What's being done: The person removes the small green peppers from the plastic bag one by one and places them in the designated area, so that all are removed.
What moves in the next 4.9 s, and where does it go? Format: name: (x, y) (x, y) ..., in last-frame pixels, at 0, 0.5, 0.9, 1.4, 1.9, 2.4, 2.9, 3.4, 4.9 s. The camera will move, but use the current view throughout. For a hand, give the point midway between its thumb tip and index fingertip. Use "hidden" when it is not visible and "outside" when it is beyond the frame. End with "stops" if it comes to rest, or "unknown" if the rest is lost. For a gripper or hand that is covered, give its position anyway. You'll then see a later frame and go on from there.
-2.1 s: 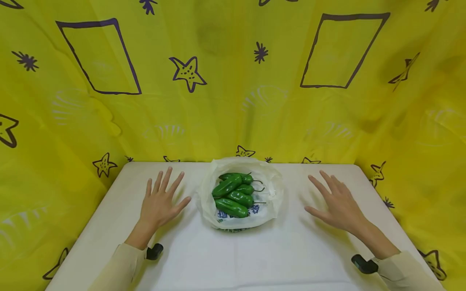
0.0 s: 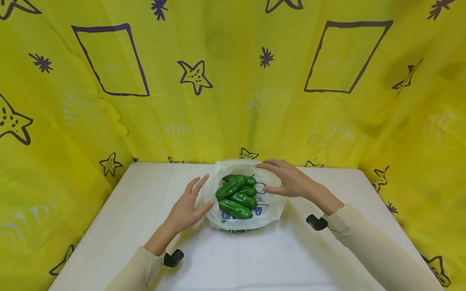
small green pepper: (231, 188) (231, 188) (231, 188) (229, 188) (229, 188) (230, 188) (230, 187) (237, 185) (271, 173)
right hand: (264, 178) (248, 180) (238, 183) (233, 188) (232, 187) (233, 189) (234, 188) (242, 187) (276, 175)

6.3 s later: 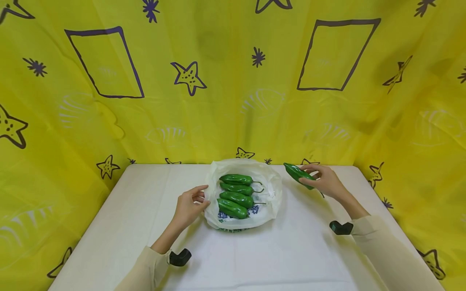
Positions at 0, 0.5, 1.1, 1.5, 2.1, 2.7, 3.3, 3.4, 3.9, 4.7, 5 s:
small green pepper: (300, 175) (303, 182) (301, 183) (296, 184) stops

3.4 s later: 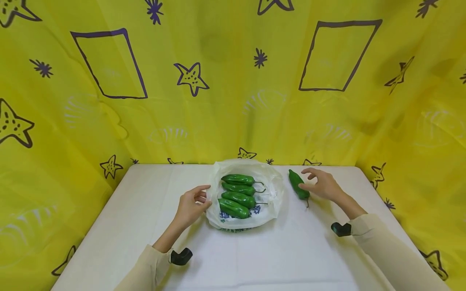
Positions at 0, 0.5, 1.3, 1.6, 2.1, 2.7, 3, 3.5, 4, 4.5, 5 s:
right hand: (304, 179) (303, 178) (300, 175) (298, 173) (290, 172) (273, 171) (265, 171) (252, 171) (246, 174) (240, 176) (241, 178)

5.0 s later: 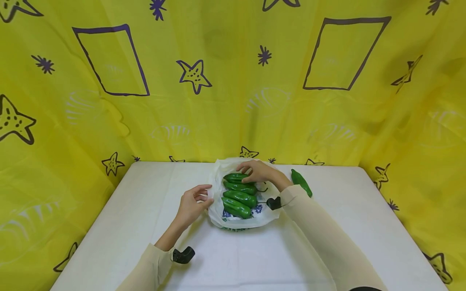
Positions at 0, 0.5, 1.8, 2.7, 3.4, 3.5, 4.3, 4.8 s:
green pepper with curved stem: (240, 178) (239, 178) (240, 178) (239, 178) (241, 170) (241, 168) (251, 164) (266, 164)
right hand: (243, 177) (244, 179) (244, 180) (245, 180) (246, 172) (246, 170) (256, 166) (272, 167)

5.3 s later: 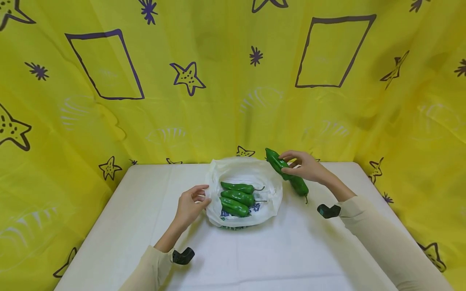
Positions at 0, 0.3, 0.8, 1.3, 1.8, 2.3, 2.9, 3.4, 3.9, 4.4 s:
green pepper with curved stem: (278, 164) (290, 165) (305, 168) (311, 172) (313, 177) (313, 181) stops
right hand: (284, 166) (295, 167) (310, 170) (316, 173) (318, 178) (317, 180) stops

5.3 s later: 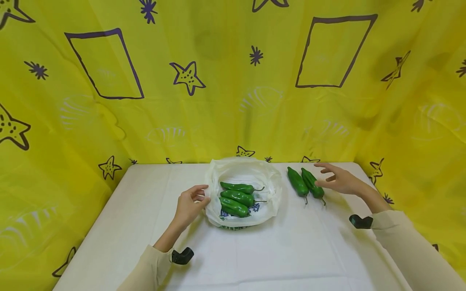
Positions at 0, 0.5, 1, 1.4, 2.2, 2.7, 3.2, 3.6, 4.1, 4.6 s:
right hand: (319, 174) (319, 161) (315, 156) (308, 153) (286, 152) (272, 157) (260, 165) (252, 170) (245, 176) (242, 179)

